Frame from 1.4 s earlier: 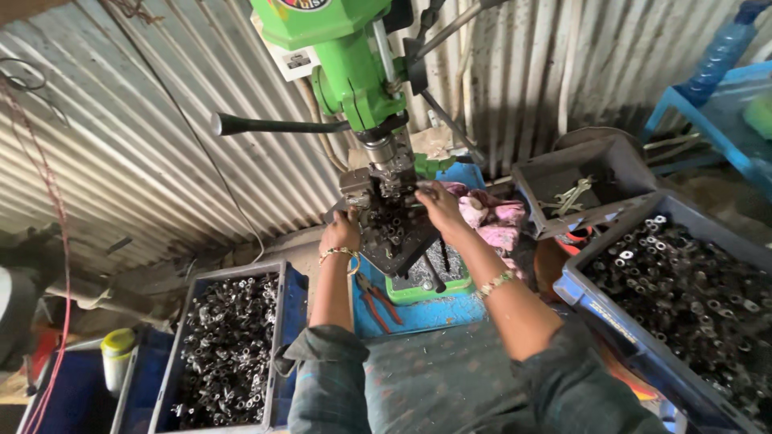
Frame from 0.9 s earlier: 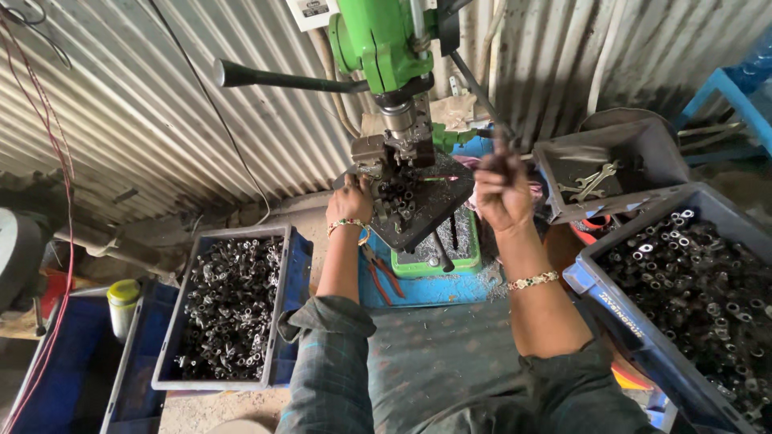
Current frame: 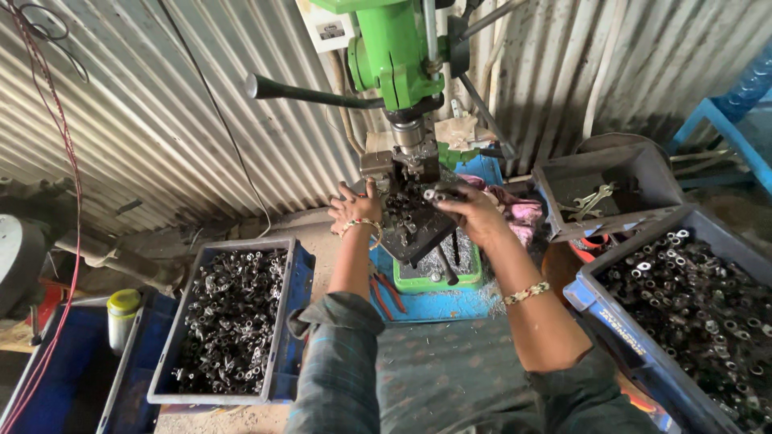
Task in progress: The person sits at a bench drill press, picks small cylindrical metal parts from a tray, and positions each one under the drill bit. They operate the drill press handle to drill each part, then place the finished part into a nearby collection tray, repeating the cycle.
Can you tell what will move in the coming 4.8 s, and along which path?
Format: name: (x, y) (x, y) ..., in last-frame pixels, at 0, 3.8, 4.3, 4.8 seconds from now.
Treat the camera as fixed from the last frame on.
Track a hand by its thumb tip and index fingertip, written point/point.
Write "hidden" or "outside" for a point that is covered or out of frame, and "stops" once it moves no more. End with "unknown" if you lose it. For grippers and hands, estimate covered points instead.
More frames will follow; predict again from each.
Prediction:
left hand: (370, 178)/(339, 185) (369, 150)/(371, 150) (368, 148)/(372, 151) (385, 149)/(370, 139)

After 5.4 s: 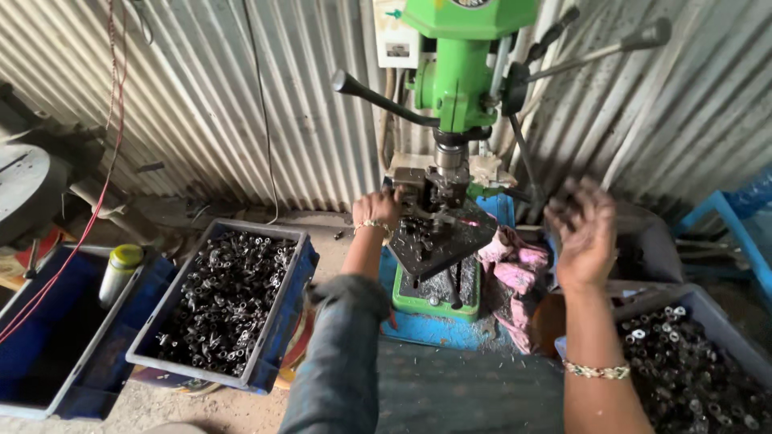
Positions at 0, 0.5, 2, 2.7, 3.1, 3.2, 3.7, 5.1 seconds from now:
metal fixture clamp lever: hidden (376, 202) (361, 225) hidden hidden hidden hidden hidden
small cylindrical metal part: hidden hidden (464, 236) (468, 220) (435, 196) stops
left hand: (400, 190)/(387, 189) (400, 199)/(376, 209) (403, 201)/(375, 205) (401, 187)/(366, 176) (418, 183)/(400, 170) stops
right hand: (608, 209)/(585, 186) (448, 187)/(441, 186) (451, 234)/(449, 228) (486, 215)/(480, 212) (688, 165)/(693, 167) (711, 98)/(702, 109) (625, 115)/(634, 81) (610, 151)/(606, 129)

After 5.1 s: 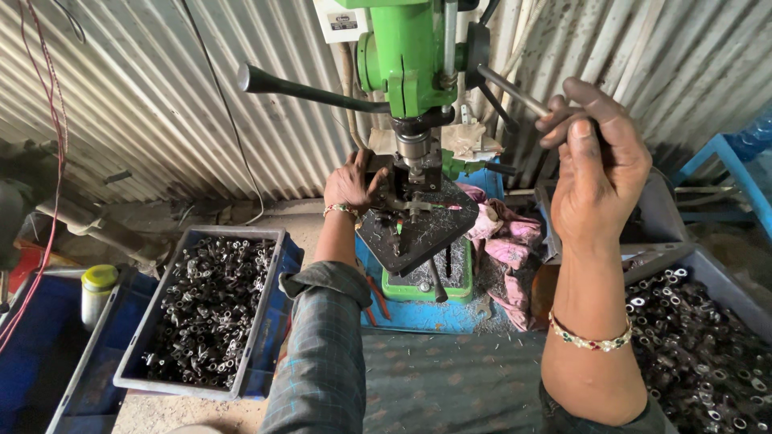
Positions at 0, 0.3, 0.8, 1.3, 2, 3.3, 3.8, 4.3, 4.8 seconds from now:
small cylindrical metal part: (403, 183) (403, 183) (403, 183) (403, 183) (432, 210) hidden hidden hidden hidden
small cylindrical metal part: hidden hidden hidden hidden hidden (442, 210) (422, 196) (403, 183) (403, 183)
left hand: (387, 168)/(366, 151) (388, 167)/(369, 153) (393, 164)/(370, 149) (376, 173)/(355, 173) (382, 195)/(351, 188) (382, 196)/(348, 188) (369, 184)/(332, 180) (373, 167)/(373, 154) (370, 165)/(367, 153)
right hand: (580, 123)/(574, 96) (579, 128)/(576, 101) (581, 138)/(578, 106) (547, 211)/(557, 193) (445, 196)/(428, 197) (446, 202)/(442, 198) (430, 184)/(429, 178) (650, 118)/(668, 113) (620, 68)/(617, 33)

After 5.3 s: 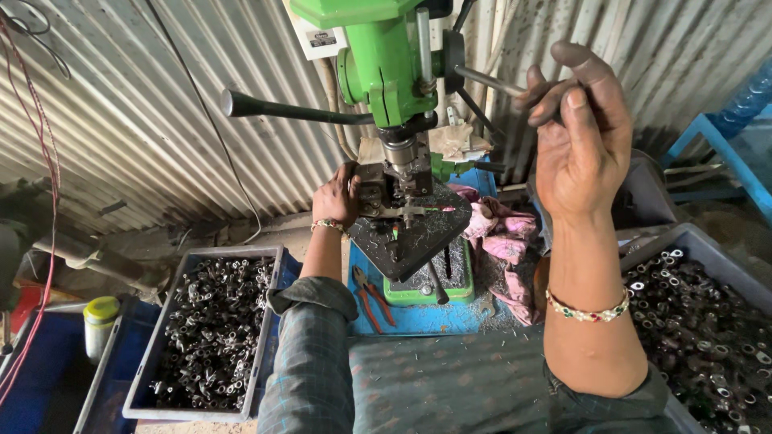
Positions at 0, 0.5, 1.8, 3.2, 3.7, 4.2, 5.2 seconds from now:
small cylindrical metal part: (393, 190) (393, 190) (393, 190) (486, 202) hidden hidden hidden
left hand: (356, 176)/(353, 164) (358, 174)/(353, 163) (368, 168)/(361, 160) (374, 190)/(334, 183) (374, 189)/(333, 184) (374, 190)/(334, 184) (361, 181)/(324, 177)
right hand: (577, 95)/(563, 62) (573, 108)/(557, 82) (574, 139)/(563, 112) (493, 189)/(467, 183) (405, 222)/(403, 200) (435, 200)/(432, 194) (429, 201)/(437, 186)

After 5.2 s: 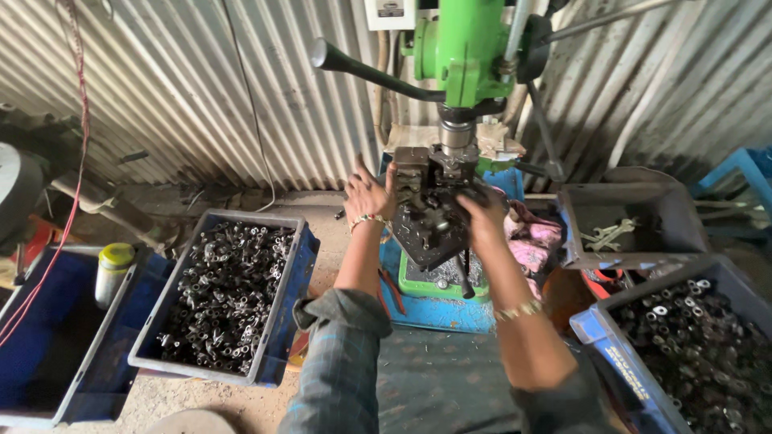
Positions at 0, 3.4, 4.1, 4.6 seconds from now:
small cylindrical metal part: (456, 195) (435, 171) (435, 171) (439, 194)
left hand: (396, 165)/(357, 156) (414, 145)/(397, 136) (403, 178)/(385, 179) (412, 187)/(378, 176)
right hand: (462, 196)/(471, 181) (585, 174)/(584, 151) (559, 200)/(562, 190) (450, 164)/(431, 166)

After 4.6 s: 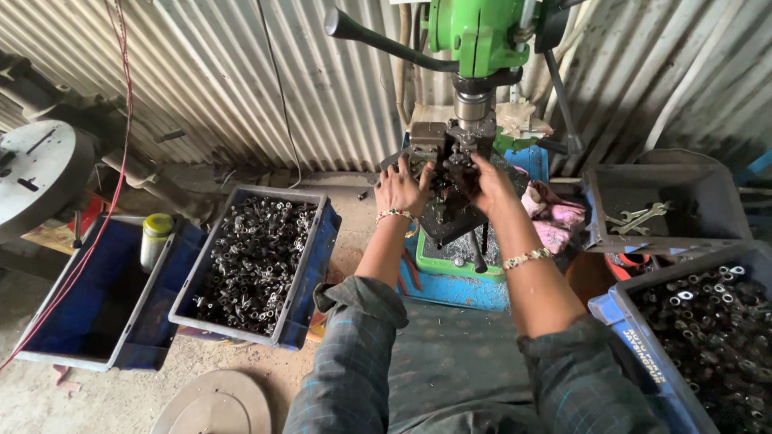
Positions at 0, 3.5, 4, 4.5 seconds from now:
metal fixture clamp lever: (376, 186) (407, 182) stops
right hand: (470, 142)/(451, 145) (505, 357)/(494, 353) stops

